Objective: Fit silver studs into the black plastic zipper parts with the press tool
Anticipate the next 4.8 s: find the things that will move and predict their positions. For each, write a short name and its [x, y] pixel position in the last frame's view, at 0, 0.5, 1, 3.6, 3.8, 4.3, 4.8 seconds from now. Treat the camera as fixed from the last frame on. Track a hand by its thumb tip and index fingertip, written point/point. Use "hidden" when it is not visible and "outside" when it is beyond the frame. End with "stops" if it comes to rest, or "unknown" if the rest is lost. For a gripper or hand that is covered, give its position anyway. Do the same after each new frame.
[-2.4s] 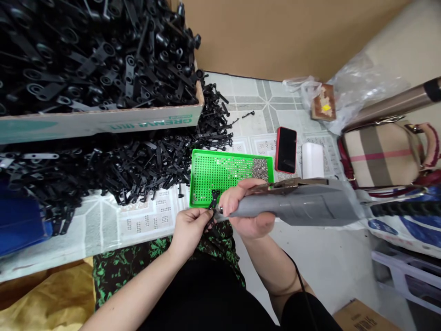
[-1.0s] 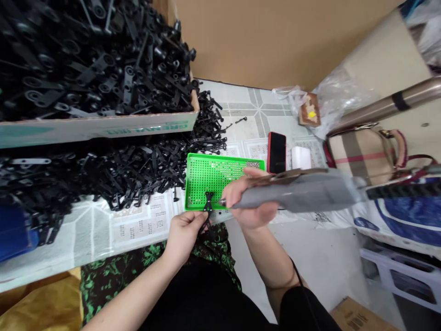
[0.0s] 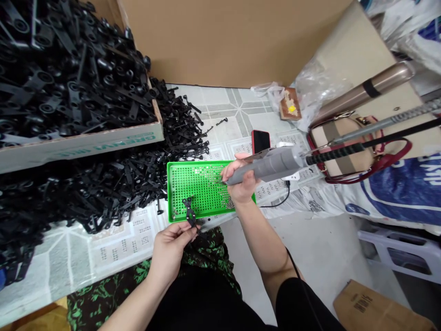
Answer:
grey electric press tool: [267, 166] [276, 174] [260, 205] [249, 211] stops
left hand: [200, 229]/[193, 225] [199, 223]/[197, 229] [196, 223]/[196, 234] unknown
right hand: [250, 172]/[238, 158] [253, 174]/[245, 163] [231, 223]/[213, 197] [146, 310]/[126, 309] [7, 304]/outside [38, 280]/[45, 275] outside

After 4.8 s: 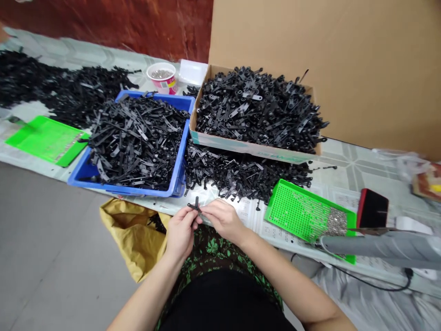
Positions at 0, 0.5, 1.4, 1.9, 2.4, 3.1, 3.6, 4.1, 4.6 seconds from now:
black plastic link assembly: [196, 207] [207, 207] [241, 219] [242, 217] [241, 217] [246, 215] [242, 205] [258, 216] [261, 216]
left hand: [200, 209]/[200, 209] [215, 207]/[211, 213] [246, 218]/[241, 226] [244, 219]/[239, 225] [243, 221]/[240, 223] [251, 226]/[246, 223] [251, 212]/[245, 208] [263, 226]/[259, 218] [269, 230]/[262, 221]
right hand: [204, 213]/[198, 212] [216, 221]/[209, 217] [260, 206]/[250, 206] [251, 209]/[243, 213] [254, 202]/[246, 207] [280, 142]/[269, 139] [257, 181]/[253, 176] [264, 217]/[256, 209] [258, 215]/[259, 206]

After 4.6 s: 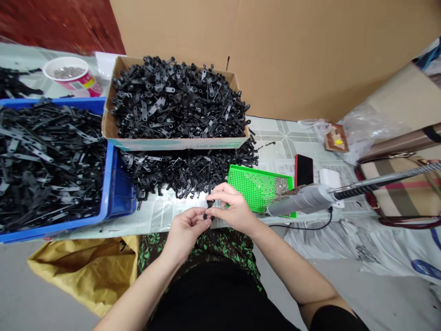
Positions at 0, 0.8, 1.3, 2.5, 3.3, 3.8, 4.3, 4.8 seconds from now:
grey electric press tool: [302, 200] [304, 201] [312, 168] [307, 185] [293, 199] [320, 173] [321, 178] [324, 184]
black plastic link assembly: [208, 210] [240, 214] [244, 206] [244, 206] [242, 211] [245, 204] stops
left hand: [215, 221]/[212, 213] [244, 214]/[241, 219] [250, 207]/[244, 209] [248, 207]/[248, 215] [248, 208]/[246, 214] [253, 202]/[247, 210] stops
right hand: [205, 210]/[205, 201] [285, 212]/[290, 191] [301, 169]/[289, 161] [289, 192]/[275, 179] [264, 206]/[255, 188] [305, 172]/[296, 167] [304, 176]/[295, 170] [303, 178]/[302, 174]

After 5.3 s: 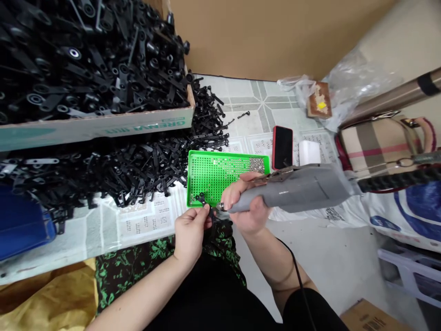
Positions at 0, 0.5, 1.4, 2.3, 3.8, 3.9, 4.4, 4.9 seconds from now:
grey electric press tool: [289, 191] [275, 204] [313, 175] [308, 174] hidden [306, 185] [305, 161] [311, 166]
left hand: [212, 203]/[209, 213] [211, 203]/[209, 214] [216, 211]/[212, 212] [213, 210]/[211, 214] [210, 209]/[209, 219] [211, 210]/[210, 215] [216, 215]/[209, 209] [216, 214]/[209, 209]
right hand: [258, 200]/[244, 179] [245, 214]/[236, 187] [280, 178]/[271, 165] [275, 171]/[274, 164] unknown

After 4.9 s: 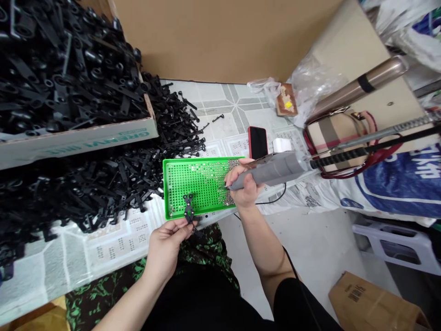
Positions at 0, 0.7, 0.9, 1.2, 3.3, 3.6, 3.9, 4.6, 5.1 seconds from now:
grey electric press tool: [270, 170] [271, 177] [289, 188] [243, 202] hidden [245, 209] stops
black plastic link assembly: hidden hidden hidden hidden hidden hidden outside [8, 314] [48, 293]
left hand: [196, 224]/[189, 220] [194, 221]/[190, 222] [193, 220]/[190, 227] [191, 220]/[190, 229] outside unknown
right hand: [247, 175]/[243, 163] [246, 175]/[247, 168] [261, 192]/[247, 173] [222, 215]/[209, 191] unknown

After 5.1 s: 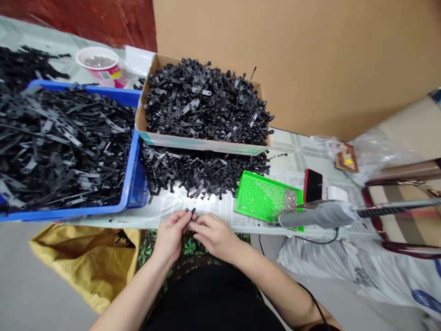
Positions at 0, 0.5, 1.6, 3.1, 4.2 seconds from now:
grey electric press tool: [318, 216] [318, 216] [318, 216] [318, 216] [336, 180]
black plastic link assembly: [190, 213] [208, 218] [227, 220] [226, 211] [258, 214]
left hand: [195, 211]/[192, 215] [212, 218]/[209, 222] [227, 228]/[223, 230] [230, 220]/[226, 212] [265, 217]/[258, 220]
right hand: [200, 226]/[194, 219] [221, 201]/[220, 203] [243, 124]/[239, 122] [226, 200]/[223, 204] [316, 185]/[300, 183]

